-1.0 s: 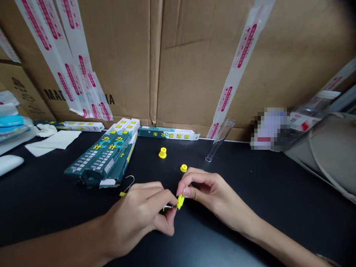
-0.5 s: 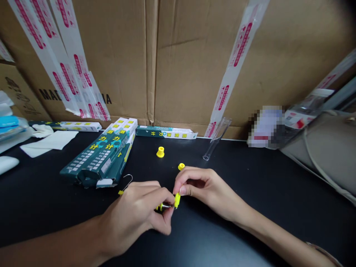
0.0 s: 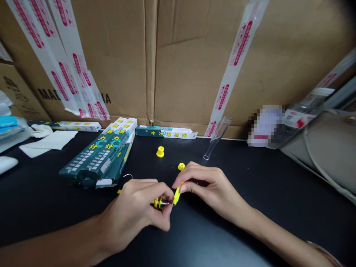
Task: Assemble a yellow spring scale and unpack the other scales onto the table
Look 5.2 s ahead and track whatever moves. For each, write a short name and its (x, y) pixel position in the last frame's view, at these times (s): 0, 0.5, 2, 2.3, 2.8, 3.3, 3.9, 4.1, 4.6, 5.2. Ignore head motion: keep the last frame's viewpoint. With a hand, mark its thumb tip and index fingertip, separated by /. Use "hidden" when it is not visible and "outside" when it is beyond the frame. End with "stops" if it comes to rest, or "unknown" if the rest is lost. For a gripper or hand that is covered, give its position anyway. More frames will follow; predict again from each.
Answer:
yellow scale rod with spring and hook: (157, 202) (151, 198) (157, 217) (157, 208) (161, 205) (160, 204) (145, 226) (144, 226) (146, 226) (166, 195)
flat yellow slotted plastic piece: (177, 195) (185, 192) (202, 183) (200, 184) (200, 185) (200, 185) (200, 189) (200, 188) (190, 179) (194, 188)
left hand: (161, 199)/(170, 206) (161, 191)/(168, 195) (186, 184)/(178, 174) (178, 185)/(176, 180) (177, 188)/(178, 182) (174, 186)/(178, 187) (171, 187)/(175, 191) (171, 189)/(174, 190) (170, 189)/(170, 190) (172, 190)/(174, 190)
right hand: (176, 186)/(174, 191) (181, 193)/(179, 195) (182, 180)/(174, 183) (179, 180)/(176, 187) (178, 179)/(176, 191) (180, 179)/(174, 188) (178, 182)/(172, 189) (177, 182)/(172, 188) (188, 177)/(178, 179) (178, 186)/(174, 195)

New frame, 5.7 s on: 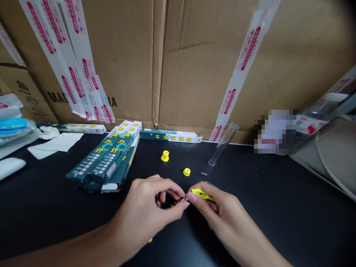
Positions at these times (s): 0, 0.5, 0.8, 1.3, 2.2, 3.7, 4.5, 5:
yellow scale rod with spring and hook: (174, 204) (175, 203) (174, 207) (175, 211) (154, 228) (175, 201) (171, 207) (187, 197)
flat yellow slotted plastic piece: (202, 194) (203, 192) (203, 195) (205, 196) (206, 194) (208, 195) (211, 200) (210, 201)
left hand: (181, 200)/(185, 200) (186, 203)/(185, 195) (184, 204)/(188, 203) (186, 204)/(191, 204) (186, 199)/(184, 199) (184, 199)/(188, 201) (180, 201)/(186, 208) (186, 207)/(189, 208)
right hand: (187, 190)/(188, 207) (186, 187)/(188, 206) (184, 192)/(188, 211) (183, 194)/(186, 210) (199, 193)/(185, 191) (186, 191)/(189, 207) (188, 196)/(184, 207) (190, 196)/(195, 218)

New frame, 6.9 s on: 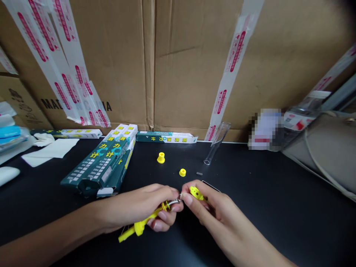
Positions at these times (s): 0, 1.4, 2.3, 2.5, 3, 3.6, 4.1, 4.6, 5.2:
yellow scale rod with spring and hook: (150, 218) (175, 197) (168, 202) (170, 203) (138, 193) (135, 188) (137, 187) (137, 188) (122, 211)
flat yellow slotted plastic piece: (197, 194) (211, 202) (207, 204) (207, 208) (208, 218) (204, 207) (193, 211) (198, 218) (211, 214)
left hand: (184, 194)/(173, 211) (179, 198)/(179, 214) (175, 199)/(179, 208) (172, 202)/(176, 213) (172, 204)/(178, 218) (168, 202)/(177, 218) (168, 206)/(179, 223) (167, 202)/(179, 218) (172, 201)/(175, 229)
right hand: (182, 192)/(184, 209) (187, 204)/(184, 200) (191, 203)/(187, 207) (192, 206)/(187, 208) (194, 210)/(188, 212) (198, 211)/(186, 201) (196, 212)/(189, 213) (194, 219)/(189, 222) (196, 214)/(188, 214)

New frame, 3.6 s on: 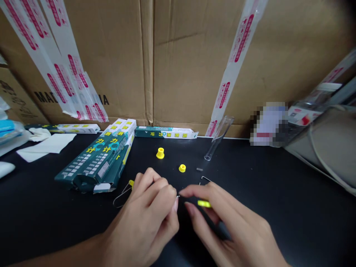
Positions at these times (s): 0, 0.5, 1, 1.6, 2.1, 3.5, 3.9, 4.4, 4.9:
yellow scale rod with spring and hook: (132, 184) (133, 183) (133, 185) (117, 207) (149, 204) (162, 199) stops
flat yellow slotted plastic piece: (204, 204) (192, 208) (197, 215) (211, 211) (207, 197) (193, 199) (198, 199) stops
left hand: (166, 198)/(175, 215) (166, 203)/(177, 221) (165, 199)/(178, 215) (171, 198)/(173, 226) (186, 204)/(183, 201) (168, 195)/(173, 199) (171, 197)/(173, 203) (177, 200)/(178, 198) (175, 197)/(177, 197)
right hand: (197, 207)/(185, 198) (196, 208)/(187, 210) (193, 216)/(188, 219) (196, 211)/(187, 211) (183, 201)/(184, 212) (184, 199)/(178, 202) (180, 200)/(185, 215) (182, 193)/(190, 213) (181, 195)/(181, 210)

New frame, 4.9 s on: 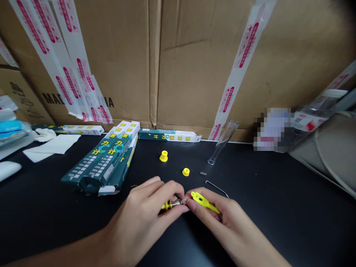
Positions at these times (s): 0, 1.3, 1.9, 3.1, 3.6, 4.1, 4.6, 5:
yellow scale rod with spring and hook: (166, 205) (170, 205) (163, 204) (163, 203) (163, 203) (165, 205) (175, 209) (172, 206)
flat yellow slotted plastic piece: (204, 202) (206, 201) (198, 210) (203, 201) (205, 202) (206, 201) stops
left hand: (181, 201)/(183, 201) (178, 201)/(181, 208) (171, 198)/(176, 203) (179, 201)/(179, 199) (180, 203)/(179, 198) (184, 207)/(183, 204) (182, 201)/(187, 209) (179, 200)/(186, 209)
right hand: (187, 199)/(186, 215) (188, 198)/(193, 217) (192, 207)/(193, 221) (186, 198)/(187, 215) (186, 197)/(185, 212) (184, 196)/(187, 213) (186, 196)/(188, 212) (184, 195)/(192, 215)

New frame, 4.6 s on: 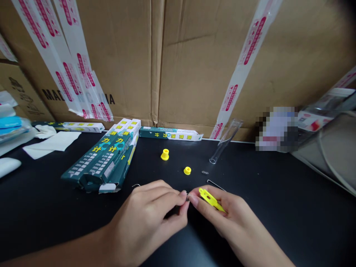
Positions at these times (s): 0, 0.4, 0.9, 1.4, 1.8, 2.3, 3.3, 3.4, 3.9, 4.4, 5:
yellow scale rod with spring and hook: (177, 208) (174, 205) (168, 199) (168, 199) (168, 198) (175, 199) (177, 199) (173, 200) (166, 199) stops
flat yellow slotted plastic piece: (211, 200) (210, 199) (209, 195) (212, 197) (212, 197) (213, 200) (211, 200) (209, 197) (200, 202) (197, 205) (198, 209)
left hand: (184, 200)/(189, 208) (181, 199)/(188, 208) (182, 195)/(192, 197) (181, 194)/(188, 193) (179, 194)/(189, 195) (180, 195)/(186, 201) (177, 198)/(183, 205) (176, 198)/(182, 202) (177, 195)/(179, 197) (175, 194)/(178, 197) (172, 196)/(177, 200)
right hand: (188, 195)/(189, 211) (186, 194)/(194, 214) (190, 186)/(206, 211) (189, 187)/(198, 211) (188, 190)/(192, 210) (187, 193)/(197, 214) (190, 193)/(190, 209) (196, 193)/(189, 202) (196, 201)/(193, 211) (190, 201)/(188, 210) (192, 205)/(190, 213)

